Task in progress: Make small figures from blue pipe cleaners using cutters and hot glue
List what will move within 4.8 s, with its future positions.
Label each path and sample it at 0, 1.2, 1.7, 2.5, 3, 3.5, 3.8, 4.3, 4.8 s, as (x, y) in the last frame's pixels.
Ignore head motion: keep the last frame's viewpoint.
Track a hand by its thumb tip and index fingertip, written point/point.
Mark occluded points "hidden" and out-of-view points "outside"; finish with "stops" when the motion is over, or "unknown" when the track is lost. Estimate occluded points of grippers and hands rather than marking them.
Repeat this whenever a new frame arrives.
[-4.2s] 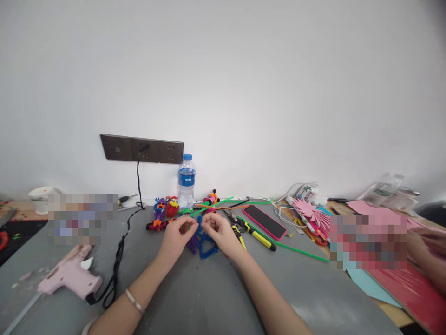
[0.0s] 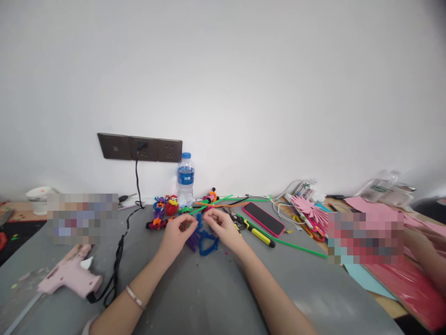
small blue pipe cleaner piece: (199, 219) (204, 228) (204, 229) (206, 220) (201, 222) (198, 222) (198, 221) stops
left hand: (196, 222)/(195, 227) (199, 232)/(201, 236) (198, 233)/(201, 236) (199, 227)/(200, 225) (197, 225)/(198, 223) stops
right hand: (204, 217)/(204, 222) (204, 224)/(205, 226) (205, 226)/(205, 228) (210, 214)/(211, 217) (205, 216)/(206, 218) (205, 216)/(207, 218) (206, 216)/(204, 214) (201, 222)/(202, 218) (205, 220)/(203, 217)

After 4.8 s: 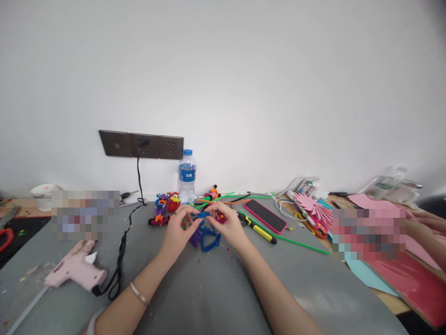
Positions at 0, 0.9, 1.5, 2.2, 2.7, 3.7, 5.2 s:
pink hot glue gun: (75, 267) (75, 267) (75, 267) (75, 267) (75, 267) (200, 181) (212, 216)
small blue pipe cleaner piece: (202, 215) (202, 216) (203, 215) (201, 216) (204, 221) (186, 205) (186, 207)
left hand: (199, 219)/(197, 216) (199, 219)/(198, 217) (199, 219)/(199, 218) (196, 219)/(196, 218) (196, 222)/(198, 221) (188, 210)/(184, 207) (186, 209)/(186, 207)
right hand: (207, 216)/(205, 213) (209, 216)/(204, 214) (208, 216)/(204, 212) (209, 215)/(208, 210) (120, 270)/(114, 259) (200, 187)/(190, 192) (205, 223)/(204, 227)

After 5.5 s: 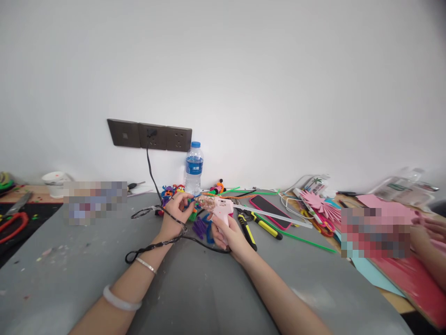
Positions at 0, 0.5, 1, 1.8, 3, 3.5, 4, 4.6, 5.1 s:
pink hot glue gun: (220, 208) (219, 209) (220, 208) (222, 206) (157, 158) (94, 233) (97, 241) stops
small blue pipe cleaner piece: (192, 199) (193, 198) (194, 199) (194, 199) hidden (210, 215) (203, 202) stops
right hand: (213, 216)/(210, 219) (213, 214)/(210, 220) (213, 214)/(212, 221) (215, 211)/(215, 216) (149, 173)/(156, 182) (101, 252)/(107, 213) unknown

